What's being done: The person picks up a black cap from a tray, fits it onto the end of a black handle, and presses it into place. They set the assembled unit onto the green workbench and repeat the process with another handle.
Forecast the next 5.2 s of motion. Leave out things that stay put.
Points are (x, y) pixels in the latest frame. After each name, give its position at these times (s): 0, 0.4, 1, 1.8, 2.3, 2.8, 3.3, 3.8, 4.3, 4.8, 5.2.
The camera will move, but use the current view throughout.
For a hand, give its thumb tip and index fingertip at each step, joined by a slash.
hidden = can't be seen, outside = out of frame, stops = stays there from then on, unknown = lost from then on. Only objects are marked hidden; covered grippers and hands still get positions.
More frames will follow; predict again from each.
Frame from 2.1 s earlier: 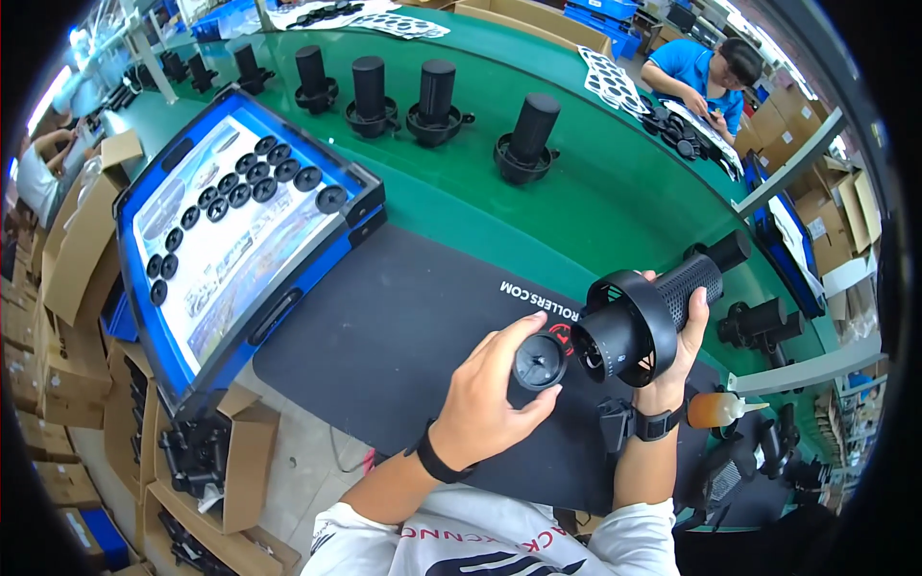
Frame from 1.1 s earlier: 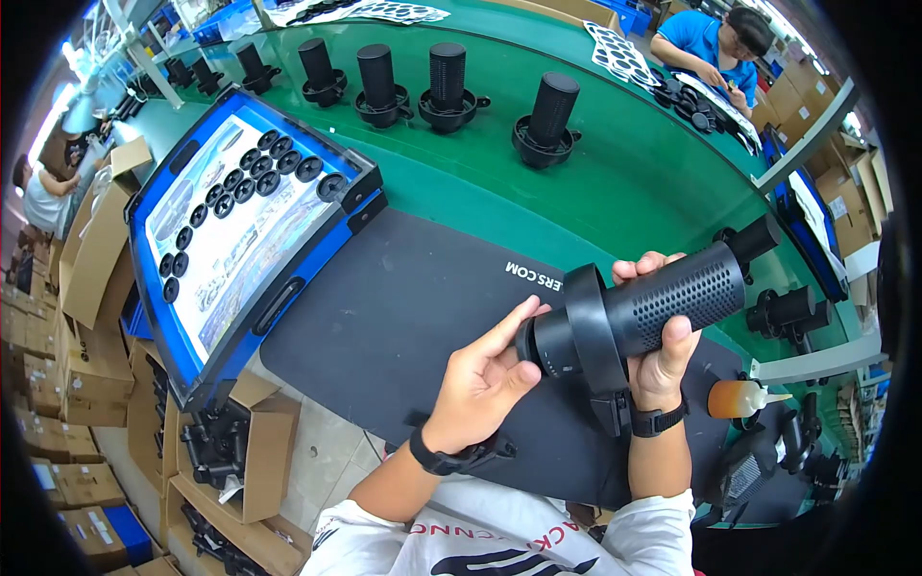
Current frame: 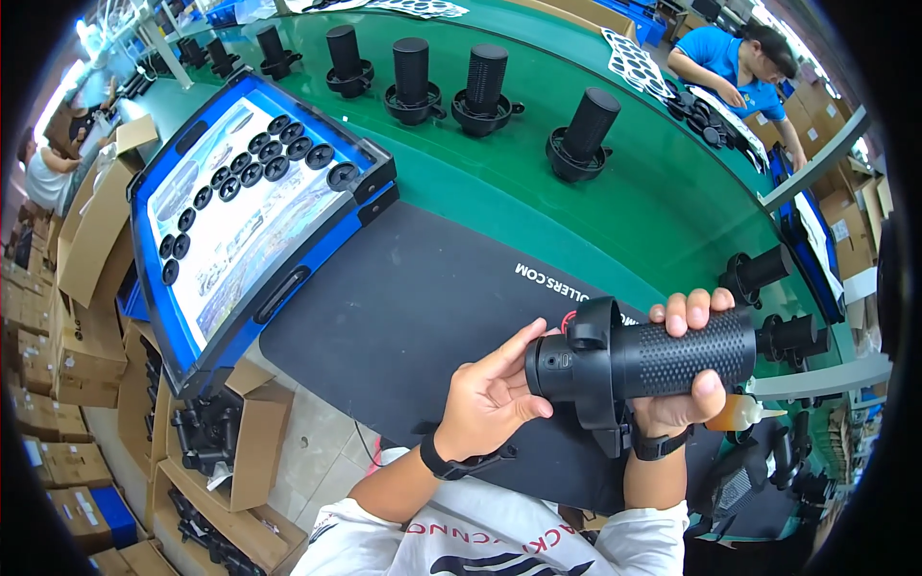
black handle with ring mount: (641, 360) (620, 339) (712, 238) (746, 245) stops
black handle with ring mount: (583, 135) (583, 135) (583, 135) (638, 147) (686, 301) (641, 305) (627, 295) (644, 295) (625, 302) (662, 356) (625, 270)
round black cap: (343, 176) (343, 176) (343, 176) (297, 164) (547, 333) (543, 335) (547, 335) (554, 342) (527, 335) hidden hidden
left hand: (550, 408)/(534, 318) (536, 390)/(510, 310) (266, 225)/(258, 197) (309, 176)/(300, 140) (553, 356)/(552, 286) (554, 360)/(528, 298) (546, 377)/(544, 301) (563, 372)/(551, 315) (543, 364)/(532, 323) (451, 367)/(426, 316) (284, 201)/(279, 178)
right hand: (709, 380)/(715, 294) (702, 373)/(726, 294) (725, 221)/(730, 209) (610, 146)/(645, 145) (745, 317)/(721, 234) (717, 267)/(652, 247) (703, 257)/(640, 251) (707, 259)/(663, 258) (683, 276)/(641, 267) (692, 394)/(722, 310) (621, 269)/(646, 232)

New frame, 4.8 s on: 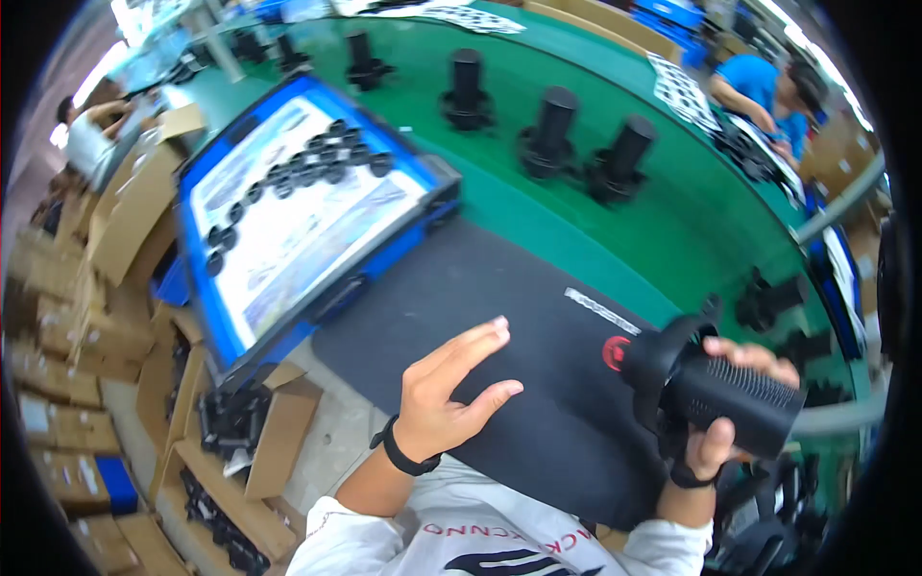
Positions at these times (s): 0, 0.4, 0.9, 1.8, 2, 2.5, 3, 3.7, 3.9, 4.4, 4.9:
black handle with ring mount: (709, 389) (679, 308) (752, 265) stops
black handle with ring mount: (619, 160) (619, 160) (619, 160) (748, 377) (706, 364) (686, 356) (694, 356) (693, 357) (686, 360) (643, 385) (660, 384)
round black cap: (380, 164) (380, 164) (380, 164) (583, 361) (596, 379) (608, 383) (611, 385) (613, 387) (610, 384) hidden hidden
left hand: (520, 382)/(508, 333) (366, 203)/(360, 179) (398, 179)/(377, 159) (591, 385)/(587, 321) (601, 401)/(599, 342) (617, 418)/(611, 353) (614, 411)/(614, 358) (616, 409)/(619, 361) (608, 401)/(613, 355) (616, 471)/(630, 401) (534, 426)/(519, 360)
right hand: (729, 424)/(761, 353) (673, 306)/(699, 274) (773, 229)/(811, 231) (768, 419)/(800, 344) (762, 353)/(735, 313) (747, 326)/(708, 309) (753, 335)/(715, 315) (751, 333)/(713, 316) (740, 337)/(704, 322) (693, 347)/(644, 344) (710, 368)/(679, 336)

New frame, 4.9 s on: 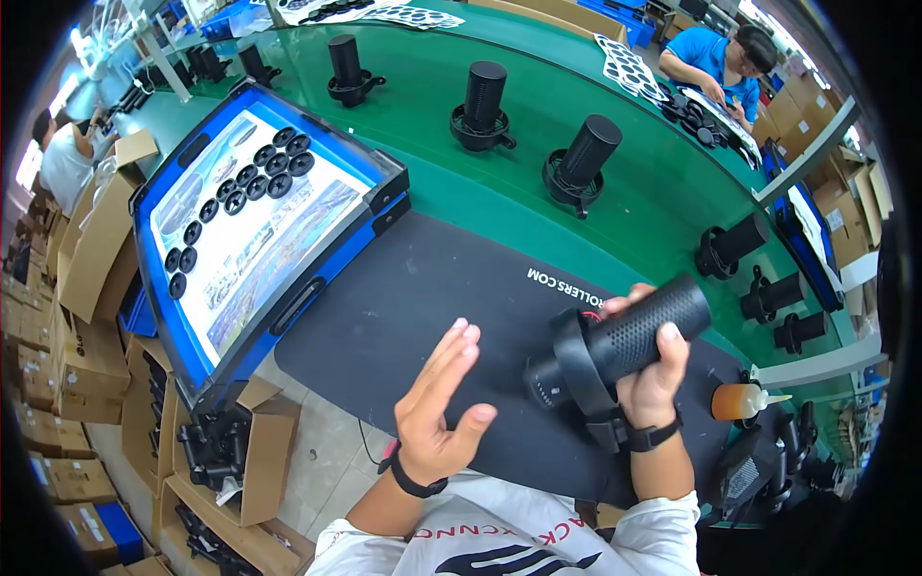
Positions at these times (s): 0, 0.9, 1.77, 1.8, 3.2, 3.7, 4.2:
black handle with ring mount: (619, 346) (696, 218) (724, 238) stops
black handle with ring mount: (581, 163) (581, 163) (676, 171) (692, 179) (652, 320) (657, 331) (672, 362)
round black cap: (279, 186) (285, 186) (401, 242) (426, 264) (573, 361) (576, 375) (589, 400)
left hand: (492, 409)/(464, 344) (284, 193)/(268, 169) (390, 264)/(392, 184) (426, 303)/(436, 215) (582, 396)/(563, 325) (577, 397)/(572, 339) (591, 411)/(595, 368)
right hand: (669, 320)/(632, 295) (697, 200)/(717, 191) (668, 169)/(702, 152) (690, 184)/(730, 160) (725, 298)/(692, 259) (744, 321)/(705, 258) (757, 385)/(743, 301)

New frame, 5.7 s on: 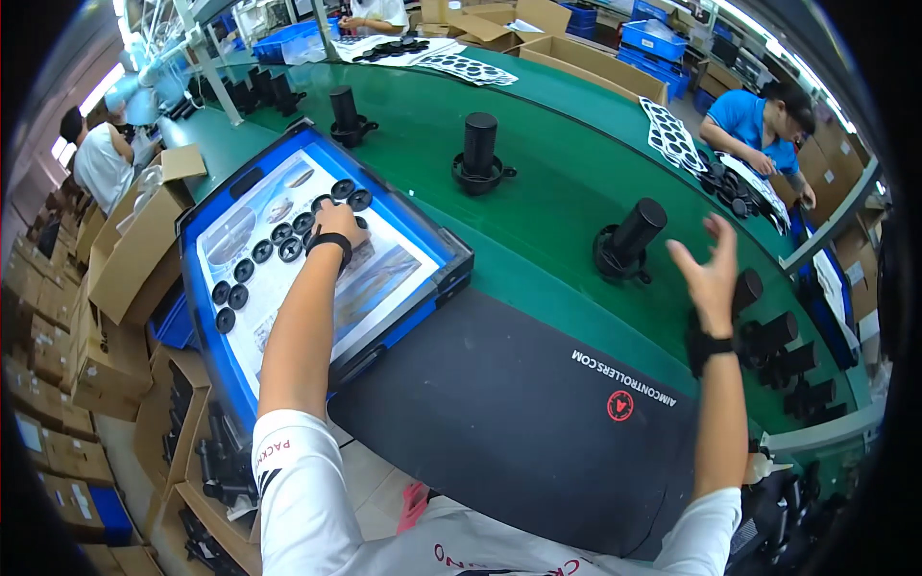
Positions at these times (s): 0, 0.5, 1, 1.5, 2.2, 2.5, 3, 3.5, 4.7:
black handle with ring mount: (628, 240) (737, 315) (685, 423) (681, 418) (676, 429) (675, 424) (680, 428) (685, 434) (667, 461)
round black cap: (357, 225) (361, 321) (582, 451) (600, 447) (598, 449) (609, 456) (609, 453) (608, 455) (602, 475)
left hand: (366, 236)/(347, 219) (385, 326)/(371, 292) (572, 454)/(591, 411) (605, 475)/(598, 412) (616, 480)/(594, 413) (619, 488)/(609, 427) (619, 486)/(610, 421) (592, 456)/(610, 416) (614, 490)/(615, 431)
right hand: (680, 244)/(711, 217) (726, 284)/(747, 258) (746, 377)/(706, 357) (741, 374)/(697, 362) (737, 390)/(699, 367) (744, 373)/(698, 366) (760, 390)/(714, 365) (766, 407)/(731, 365) (724, 468)/(724, 398)

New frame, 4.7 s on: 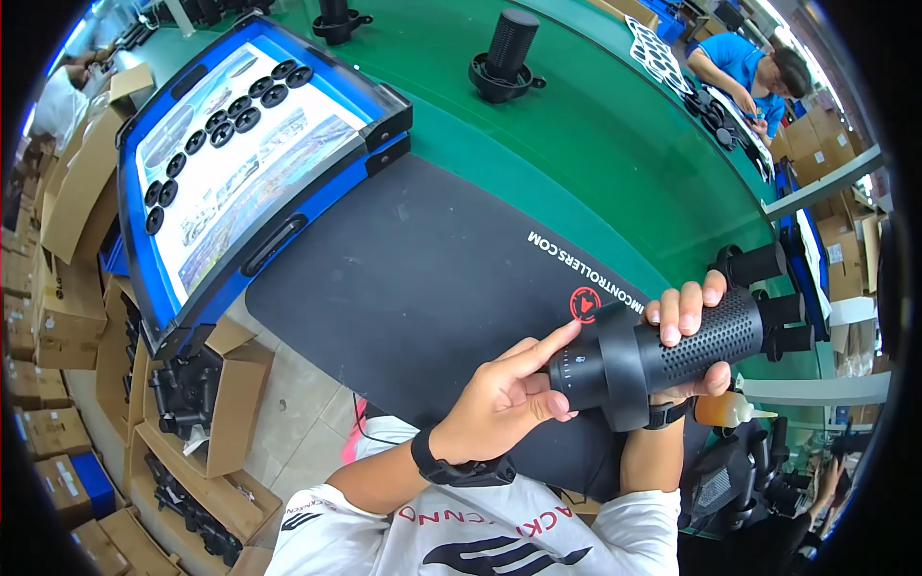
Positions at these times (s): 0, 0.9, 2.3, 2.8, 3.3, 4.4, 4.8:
black handle with ring mount: (655, 350) (689, 175) (745, 162) stops
black handle with ring mount: (504, 56) (504, 56) (647, 154) (644, 270) (667, 276) (663, 304) (629, 299)
round black cap: (274, 95) (274, 95) (383, 291) (531, 301) (550, 295) (571, 309) hidden
left hand: (574, 399)/(573, 322) (256, 119)/(245, 93) (392, 320)/(390, 245) (516, 316)/(529, 247) (552, 342)/(546, 258) (585, 360)/(569, 268) (525, 356)/(504, 261)
right hand: (719, 382)/(712, 291) (688, 163)/(702, 153) (670, 165)/(688, 122) (700, 258)/(658, 229) (709, 294)/(696, 229) (714, 327)/(707, 253) (628, 319)/(652, 243)

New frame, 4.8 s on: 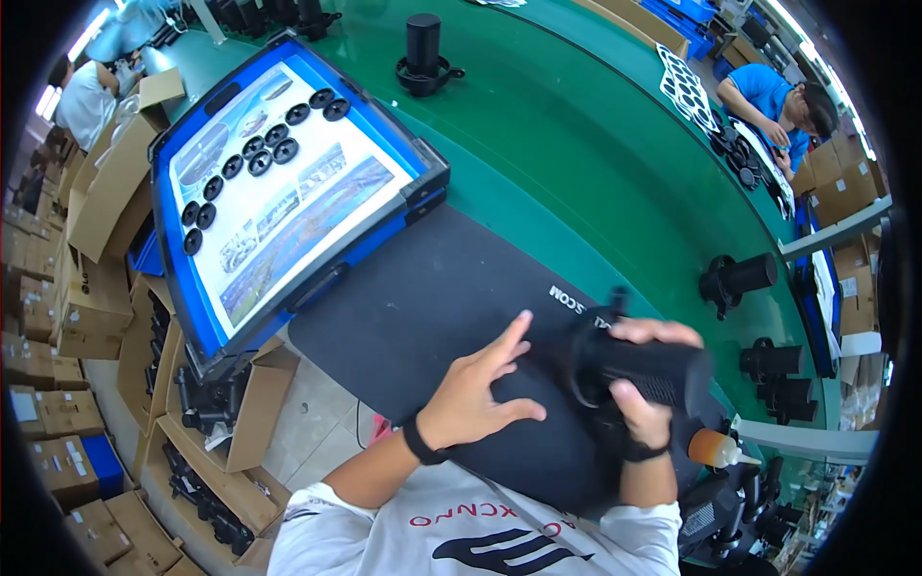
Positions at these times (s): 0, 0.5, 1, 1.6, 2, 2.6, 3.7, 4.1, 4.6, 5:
black handle with ring mount: (634, 367) (625, 314) (710, 236) stops
black handle with ring mount: (422, 55) (422, 55) (422, 55) (434, 68) (612, 66) (653, 345) (657, 360) (654, 366) (618, 378) (593, 350)
round black cap: (285, 150) (285, 150) (305, 143) (299, 384) (388, 361) (529, 369) (558, 377) (558, 380) hidden hidden
left hand: (539, 406)/(530, 324) (271, 172)/(261, 132) (307, 167)/(302, 134) (318, 413)/(296, 357) (397, 386)/(402, 315) (525, 399)/(532, 331) (568, 415)/(557, 345) (564, 418)/(555, 341) (529, 406)/(526, 335) (293, 328)/(257, 276)
right hand: (625, 396)/(659, 327) (608, 324)/(628, 284) (727, 182)/(751, 175) (432, 64)/(450, 31) (662, 84)/(701, 63) (719, 325)/(675, 294) (724, 369)/(684, 308) (706, 373)/(681, 315) (641, 383)/(660, 315) (566, 360)/(590, 318)

